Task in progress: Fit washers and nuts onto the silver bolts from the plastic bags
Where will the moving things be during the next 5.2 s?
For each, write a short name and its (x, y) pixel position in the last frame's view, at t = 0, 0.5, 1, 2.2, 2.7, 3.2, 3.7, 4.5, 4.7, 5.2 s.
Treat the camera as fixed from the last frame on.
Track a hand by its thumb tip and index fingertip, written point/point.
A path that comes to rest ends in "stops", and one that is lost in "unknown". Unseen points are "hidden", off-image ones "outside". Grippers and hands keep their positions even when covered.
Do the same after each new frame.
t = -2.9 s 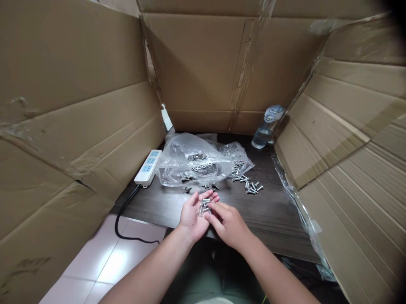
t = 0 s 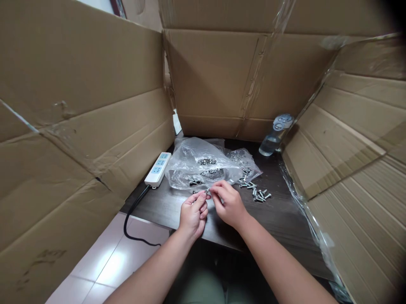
silver bolt: (207, 193) (207, 194) (207, 193) (220, 204) (219, 205) (220, 204) (219, 204) (221, 207) (219, 204) (219, 203)
left hand: (206, 194)/(205, 192) (206, 195)/(205, 195) (206, 194)/(205, 194) (219, 202)/(219, 203) (218, 203)/(218, 202) stops

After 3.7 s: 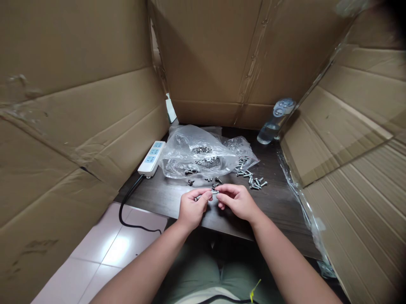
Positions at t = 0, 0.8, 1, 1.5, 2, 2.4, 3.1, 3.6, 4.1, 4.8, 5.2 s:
right hand: (216, 196)/(216, 193) (219, 187)/(220, 202) (219, 193)/(217, 191) (220, 190)/(217, 192) (220, 189)/(217, 195) (219, 187)/(219, 201) (219, 192)/(217, 190) (219, 191)/(216, 194) (220, 188)/(217, 196) (215, 199)/(215, 191) (218, 193)/(216, 191)

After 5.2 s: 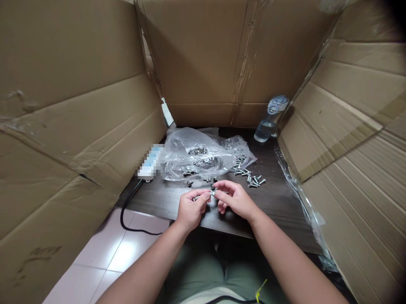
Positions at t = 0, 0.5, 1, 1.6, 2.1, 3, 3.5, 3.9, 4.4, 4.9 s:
right hand: (215, 193)/(214, 191) (216, 192)/(214, 194) (215, 193)/(215, 196) (214, 197)/(215, 194) (213, 196)/(213, 196) (214, 196)/(215, 196) (215, 197)/(215, 194) (215, 191)/(218, 201) (215, 196)/(216, 197) (215, 193)/(218, 202)

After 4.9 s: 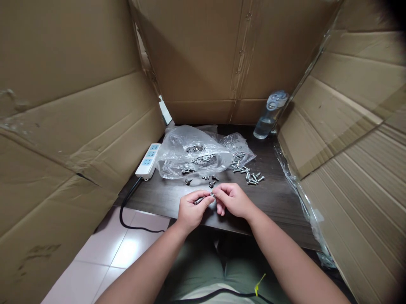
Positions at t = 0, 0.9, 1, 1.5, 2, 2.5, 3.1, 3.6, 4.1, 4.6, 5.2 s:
left hand: (213, 197)/(211, 195) (209, 193)/(209, 191) (209, 193)/(210, 191) (209, 192)/(209, 190) (210, 193)/(210, 191) (211, 194)/(211, 192) (211, 195)/(212, 192) (211, 195)/(211, 192) (218, 203)/(221, 201) (217, 206)/(223, 201) (213, 200)/(220, 197)
right hand: (212, 190)/(215, 200) (212, 194)/(212, 191) (212, 197)/(213, 192) (211, 193)/(212, 191) (213, 186)/(213, 197) (211, 190)/(214, 199) (211, 190)/(214, 199) (211, 193)/(213, 196) (212, 195)/(220, 204) (213, 195)/(220, 204) (213, 185)/(216, 200)

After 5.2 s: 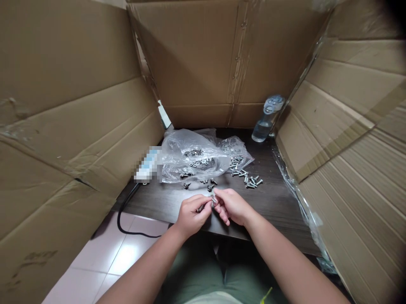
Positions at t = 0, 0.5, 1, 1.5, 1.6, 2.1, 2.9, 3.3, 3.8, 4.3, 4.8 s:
silver bolt: (214, 199) (210, 191) (215, 193) (216, 190) (215, 189) hidden hidden hidden hidden hidden hidden
silver washer: (214, 199) (214, 196) (214, 193) (215, 190) (214, 189) hidden hidden hidden hidden hidden hidden
small silver nut: (214, 199) (215, 196) (215, 193) (216, 190) (215, 189) hidden hidden hidden hidden hidden hidden
silver bolt: hidden hidden hidden hidden hidden (200, 194) (205, 193) (199, 192) (193, 189) (191, 187) (199, 195)
left hand: (212, 204)/(218, 201) (211, 194)/(217, 200) (204, 185)/(205, 185) (197, 182)/(199, 182) (195, 182)/(198, 181) (193, 184)/(202, 183) (204, 193)/(206, 198) (199, 192)/(201, 194) (193, 190)/(197, 191) (191, 189)/(195, 190) (198, 192)/(202, 196)
right hand: (211, 189)/(214, 204) (210, 188)/(211, 201) (216, 187)/(217, 191) (219, 190)/(219, 192) (219, 190)/(219, 192) (204, 208)/(198, 201) (209, 200)/(202, 198) (204, 191)/(198, 193) (193, 164)/(192, 165) unknown

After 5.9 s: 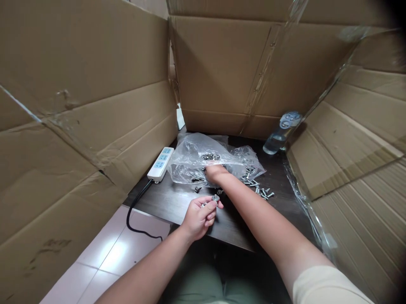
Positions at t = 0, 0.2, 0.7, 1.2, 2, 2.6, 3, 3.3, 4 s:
silver bolt: (215, 199) (217, 200) (215, 198) (222, 199) (224, 204) (225, 207) (224, 207) (224, 204) (224, 201)
silver washer: (216, 198) (217, 199) (216, 198) (222, 199) (225, 204) (225, 208) (223, 208) (225, 205) (224, 201)
small silver nut: hidden hidden hidden (225, 193) (228, 203) (227, 206) (226, 206) (226, 204) (225, 200)
left hand: (218, 202)/(221, 204) (219, 203)/(220, 204) (214, 199)/(216, 200) (221, 199)/(221, 197) (223, 205)/(224, 202) (223, 207)/(226, 208) (221, 205)/(223, 204) (223, 202)/(226, 201) (223, 202)/(226, 198)

